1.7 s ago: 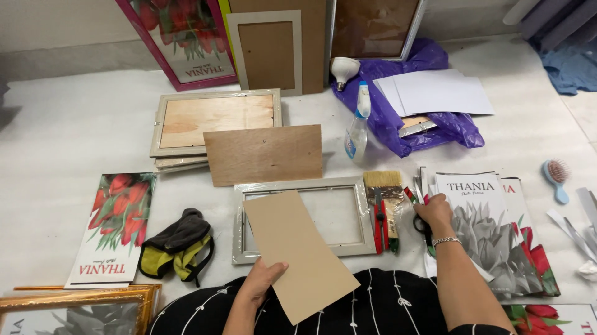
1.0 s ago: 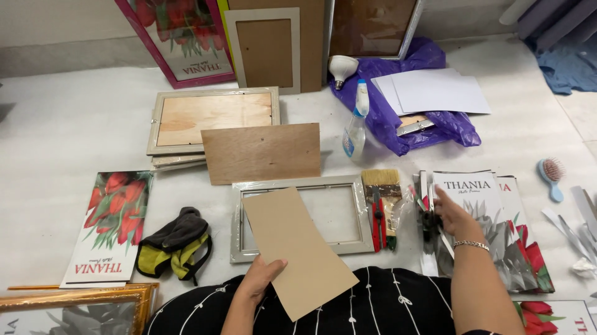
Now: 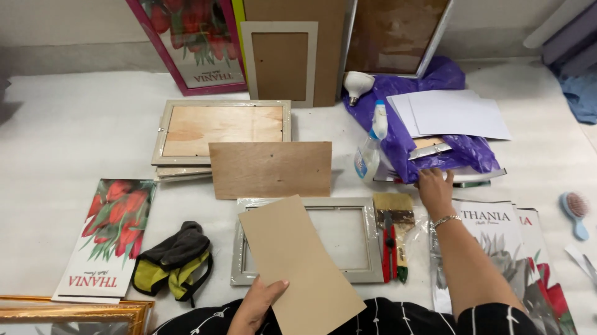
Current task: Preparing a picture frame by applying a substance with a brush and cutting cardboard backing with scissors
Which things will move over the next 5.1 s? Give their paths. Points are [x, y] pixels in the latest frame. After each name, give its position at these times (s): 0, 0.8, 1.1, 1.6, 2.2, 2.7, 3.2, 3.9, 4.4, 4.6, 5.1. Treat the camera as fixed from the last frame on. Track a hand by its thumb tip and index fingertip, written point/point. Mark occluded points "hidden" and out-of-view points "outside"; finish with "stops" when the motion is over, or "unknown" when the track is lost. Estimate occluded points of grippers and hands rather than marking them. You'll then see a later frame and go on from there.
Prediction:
tulip-print card with brown back: [299, 263] [329, 267] [313, 261] [191, 244] [102, 238] [96, 242] [101, 244] stops
bunch of paper offcut strips: [466, 180] [456, 188] stops
red utility knife: [389, 248] [389, 248] [389, 248] [389, 248] [389, 248] [389, 248] [389, 248] [389, 248] [387, 238] [386, 243] [408, 257]
left hand: [283, 286]/[284, 274] [305, 284]/[289, 262] [314, 307]/[308, 273] [170, 274]/[151, 252] [61, 257]/[51, 249] [136, 255]/[118, 246] [216, 271]/[205, 255] [233, 271]/[221, 258] [236, 272]/[226, 258] stops
right hand: [420, 180]/[418, 171] [383, 289]/[372, 270] [332, 334]/[320, 312] [319, 310]/[318, 289] [329, 277]/[329, 265] [431, 290]/[441, 278] [509, 278]/[511, 285] [359, 263]/[363, 257] [386, 246]/[395, 243] [382, 250]/[397, 242] [406, 243]/[415, 240]

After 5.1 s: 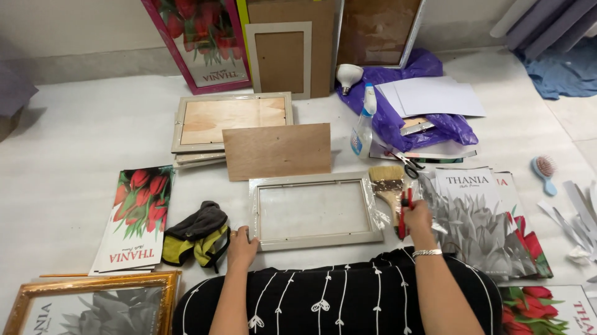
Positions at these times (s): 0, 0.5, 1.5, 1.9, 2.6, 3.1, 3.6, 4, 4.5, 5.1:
red utility knife: [405, 210] [424, 208] [406, 209] stops
wide paintbrush: [389, 189] [389, 189] [388, 188] [403, 170] [345, 199] [279, 206] [349, 195] [363, 148] [368, 146] [333, 158]
clear plastic wrapper: [382, 212] [382, 212] [400, 205] [419, 189] [445, 190] stops
left hand: [257, 239]/[247, 230] [258, 239]/[248, 230] [254, 237]/[245, 228] [254, 236]/[246, 229] [324, 227]/[302, 198] [268, 218]/[270, 216] [249, 226]/[235, 214] [247, 219]/[233, 214] [247, 213]/[234, 210] [249, 213]/[234, 210]
right hand: [403, 208]/[410, 206] [425, 214]/[431, 213] [394, 171]/[400, 177] [419, 153]/[422, 149] [349, 187]/[339, 181] [328, 224]/[324, 221] [356, 182]/[356, 175] [362, 152]/[369, 135] [368, 147]/[371, 136] [337, 160]/[343, 148]

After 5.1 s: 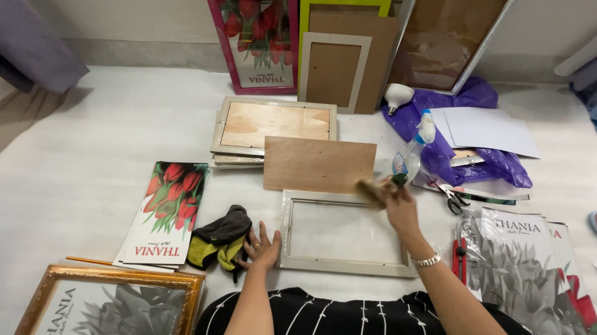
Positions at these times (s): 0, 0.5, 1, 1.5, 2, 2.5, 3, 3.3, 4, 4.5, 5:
wide paintbrush: [379, 190] [347, 186] [327, 183] [309, 179] [311, 172] [340, 201] [404, 202] [399, 204] [400, 251] [404, 248] [306, 240]
right hand: [382, 193]/[389, 180] [347, 184]/[354, 173] [327, 186]/[329, 177] [313, 182]/[316, 173] [316, 177]/[317, 167] [346, 204]/[348, 196] [411, 208]/[405, 196] [394, 193]/[408, 190] [394, 238]/[403, 224] [403, 245]/[397, 223] [306, 232]/[305, 223]

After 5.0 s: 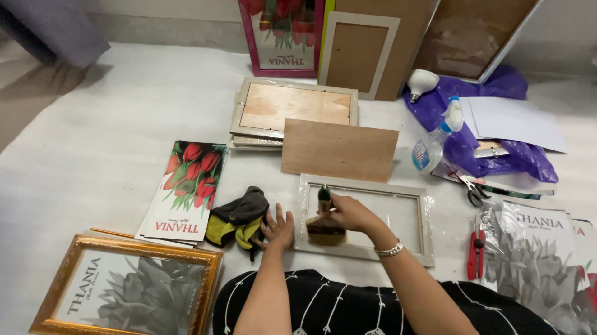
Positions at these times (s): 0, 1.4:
wide paintbrush: [326, 223] [344, 163]
right hand: [326, 215]/[325, 207] [348, 160]/[350, 152]

